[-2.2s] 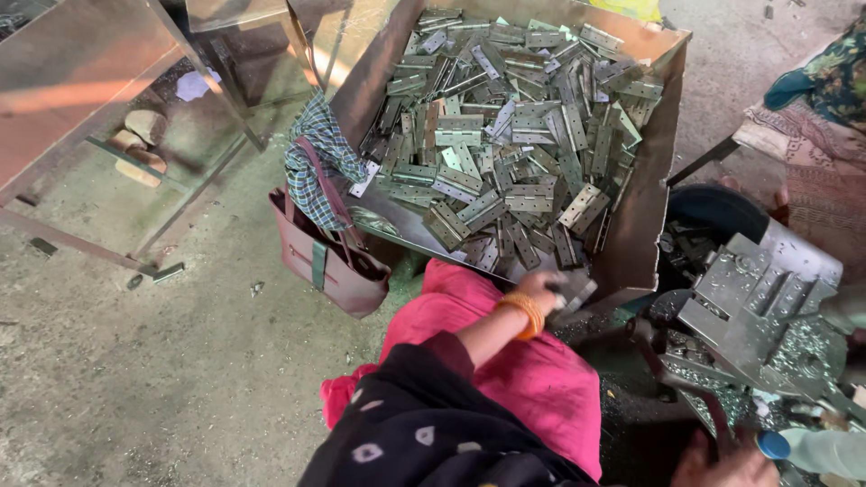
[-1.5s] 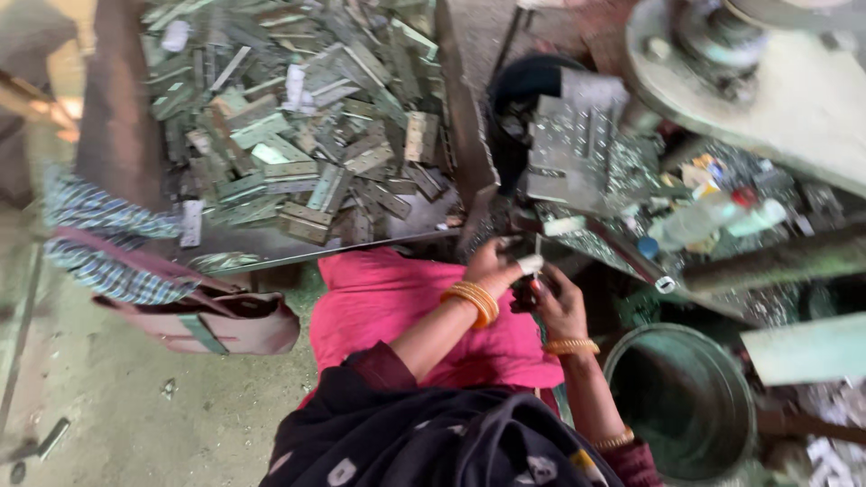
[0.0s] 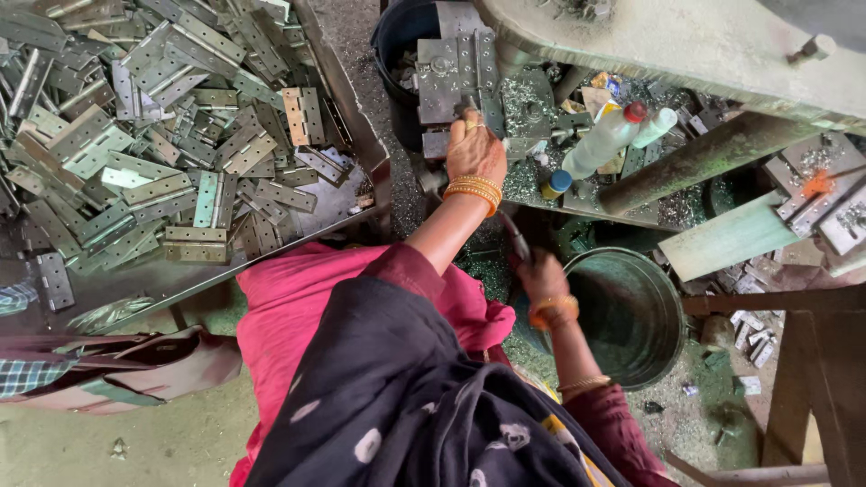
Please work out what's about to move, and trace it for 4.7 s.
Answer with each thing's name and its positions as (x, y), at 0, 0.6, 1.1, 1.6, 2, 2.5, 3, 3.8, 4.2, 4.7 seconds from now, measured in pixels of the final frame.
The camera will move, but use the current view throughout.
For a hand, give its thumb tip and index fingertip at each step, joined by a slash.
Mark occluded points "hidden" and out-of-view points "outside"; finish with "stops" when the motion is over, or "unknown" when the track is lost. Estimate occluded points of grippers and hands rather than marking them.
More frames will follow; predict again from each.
steel hinge: (475, 70) (470, 50) (468, 48) (466, 18) (466, 18) (466, 18) (466, 18) (466, 18) hidden hidden
steel hinge: hidden hidden hidden (481, 132) (489, 109) (479, 108) (477, 95) (472, 76) (486, 76) (486, 76)
left hand: (485, 146)/(473, 150) (476, 127)/(472, 110) (478, 123)/(472, 98) (481, 161)/(472, 134) (500, 128)/(493, 122) (486, 140)/(475, 132) (492, 133)/(478, 126) (480, 120)/(474, 110) (400, 180)/(388, 158) (345, 154)/(336, 149)
right hand: (513, 257)/(529, 255) (510, 253)/(526, 256) (513, 262)/(528, 267) (518, 234)/(534, 217) (516, 229)/(528, 211) (511, 249)/(527, 242) (515, 254)/(529, 252) (514, 255)/(529, 255) (518, 254)/(530, 256) (519, 265)/(530, 265)

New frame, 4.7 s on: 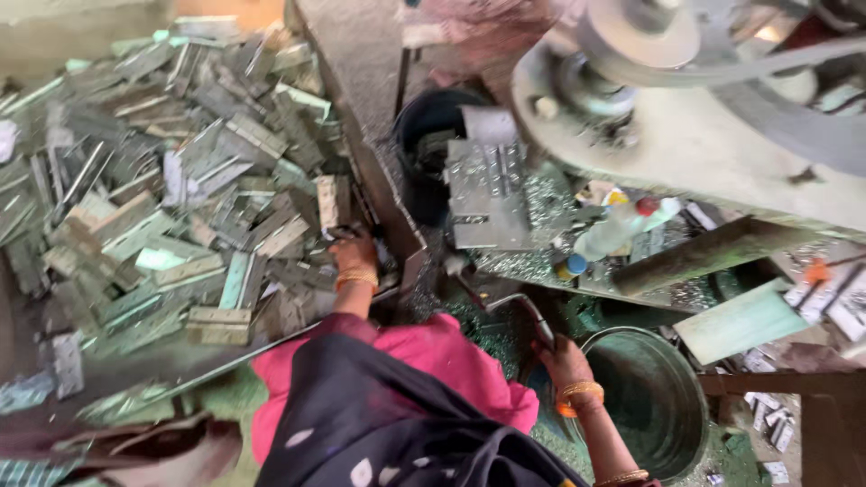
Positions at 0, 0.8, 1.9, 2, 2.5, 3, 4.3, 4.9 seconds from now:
steel hinge: hidden hidden (343, 239) (343, 243) (445, 214) (519, 228) (504, 183) (498, 150)
left hand: (365, 233)/(357, 228) (360, 254)/(340, 240) (359, 245)/(342, 249) (351, 242)/(328, 240) (437, 247)/(440, 233) (513, 263)/(510, 244) (499, 225)/(495, 216) (498, 199)/(492, 184)
right hand: (535, 345)/(546, 344) (543, 340)/(555, 336) (541, 340)/(553, 339) (537, 341)/(545, 334) (531, 334)/(546, 332) (533, 326)/(552, 324) (531, 335)/(543, 333) (535, 335)/(546, 334)

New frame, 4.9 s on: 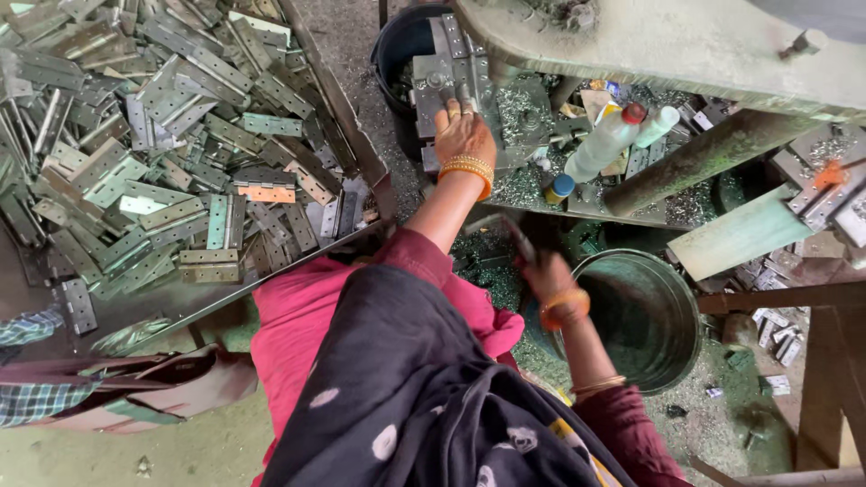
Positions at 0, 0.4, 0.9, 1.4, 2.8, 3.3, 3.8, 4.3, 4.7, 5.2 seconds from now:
steel hinge: (464, 57) (463, 37) (463, 37) (463, 37) (463, 37) (463, 37) (463, 37) (463, 37) hidden hidden
steel hinge: hidden (475, 147) (490, 125) (482, 138) (464, 101) (478, 87) stops
steel hinge: hidden hidden hidden hidden hidden hidden hidden (344, 189) (335, 150) (492, 151)
left hand: (474, 117)/(468, 102) (488, 175)/(473, 149) (504, 154)/(492, 152) (493, 162)/(476, 148) (474, 146)/(467, 135) (425, 178)/(417, 156) (315, 169)/(299, 152) (344, 205)/(342, 190) (346, 182)/(345, 165) (515, 192)/(505, 169)
right hand: (522, 259)/(535, 259) (525, 246)/(539, 238) (523, 245)/(540, 239) (522, 248)/(544, 244) (519, 267)/(534, 270) (525, 267)/(539, 266) (526, 274)/(536, 269) (528, 272)/(541, 268) (526, 261)/(545, 254) (528, 257)/(550, 242)

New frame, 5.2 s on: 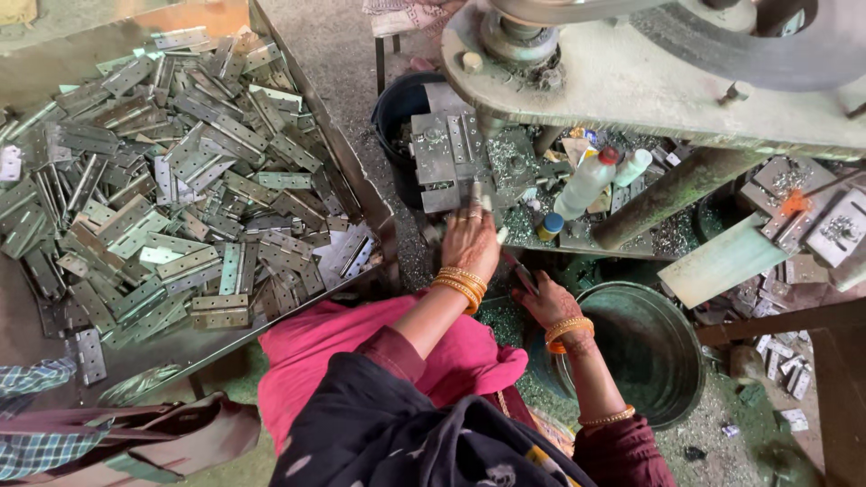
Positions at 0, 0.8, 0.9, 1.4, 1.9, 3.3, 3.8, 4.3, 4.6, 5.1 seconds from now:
bent metal lever handle: (511, 261) (505, 266) (504, 278) (497, 276) (500, 271) (499, 274) (512, 270) (505, 253) (504, 266) (509, 270)
steel hinge: (475, 196) (468, 188) (469, 185) (466, 177) (461, 160) (452, 138) hidden hidden hidden hidden
steel hinge: hidden hidden hidden hidden hidden hidden (487, 228) (470, 193) (470, 194) (471, 178)
left hand: (497, 232)/(487, 212) (490, 214)/(463, 198) (490, 213)/(462, 198) (477, 204)/(464, 193) (475, 198)/(462, 181) (465, 177)/(458, 163) (474, 240)/(481, 221) (492, 215)/(472, 196) (490, 223)/(472, 206) (482, 199)/(465, 184)
right hand: (515, 293)/(536, 279) (516, 298)/(529, 290) (514, 307)/(525, 302) (510, 305)/(526, 306) (513, 307)/(528, 305) (514, 300)/(527, 301) (524, 287)/(537, 275) (521, 288)/(535, 266) (517, 294)/(526, 275) (518, 298)/(531, 303)

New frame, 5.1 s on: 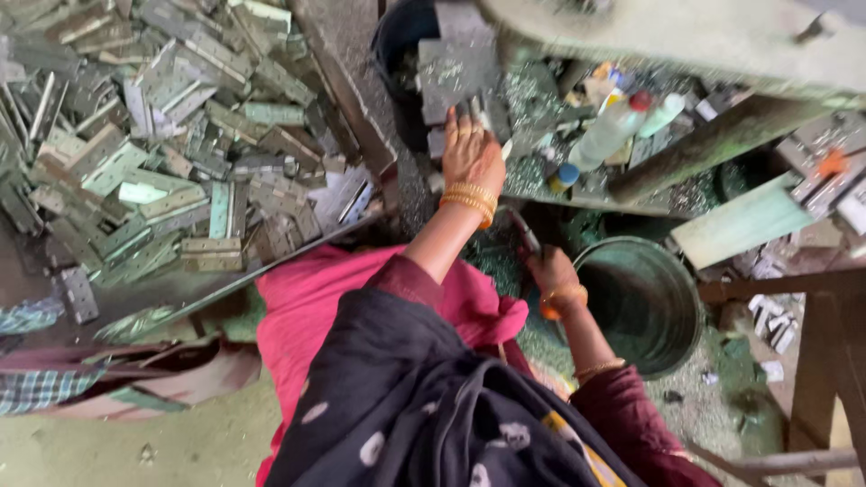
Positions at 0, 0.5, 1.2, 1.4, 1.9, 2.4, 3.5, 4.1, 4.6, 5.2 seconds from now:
steel hinge: (484, 116) (482, 114) (473, 77) (467, 83) (477, 76) (477, 76) (477, 76) hidden hidden hidden
steel hinge: hidden hidden hidden hidden hidden (265, 182) (492, 144) (488, 114) (486, 87) (479, 72)
left hand: (495, 141)/(476, 123) (498, 142)/(478, 115) (485, 118)/(476, 99) (480, 125)/(470, 111) (454, 142)/(446, 121) (301, 181)/(278, 170) (499, 168)/(481, 151) (493, 143)/(483, 136) (488, 128)/(481, 121) (483, 125)/(477, 109)

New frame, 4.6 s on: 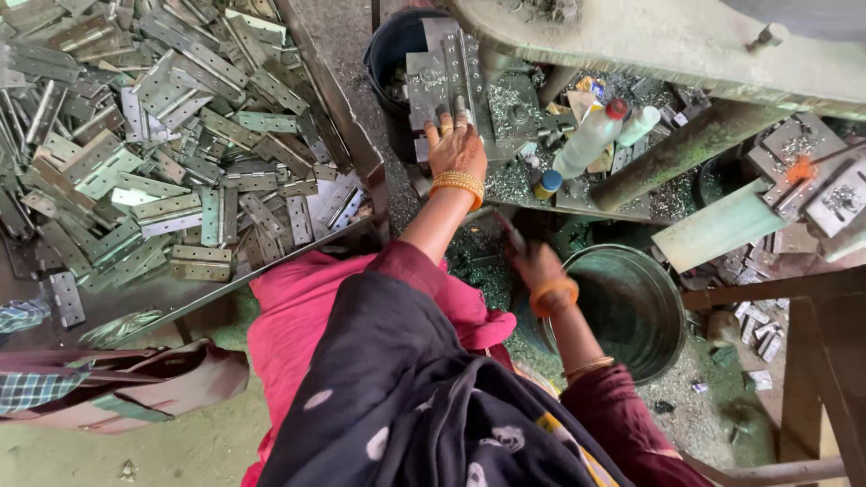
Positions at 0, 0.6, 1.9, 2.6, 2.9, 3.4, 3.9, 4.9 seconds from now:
steel hinge: (467, 97) (461, 83) (457, 40) (457, 40) (457, 40) (457, 40) hidden hidden
steel hinge: hidden hidden (482, 152) (471, 116) (469, 109) (464, 91) stops
left hand: (472, 137)/(465, 131) (467, 135)/(462, 120) (491, 168)/(475, 151) (479, 142)/(463, 120) (467, 145)/(462, 142) (470, 137)/(463, 132) (374, 201)/(368, 187) (339, 201)/(325, 181)
right hand: (508, 248)/(525, 253) (509, 255)/(522, 259) (513, 240)/(528, 223) (514, 253)/(521, 251) (513, 254)/(528, 259) (514, 258)/(530, 262) (517, 258)/(532, 259) (517, 259)/(529, 254)

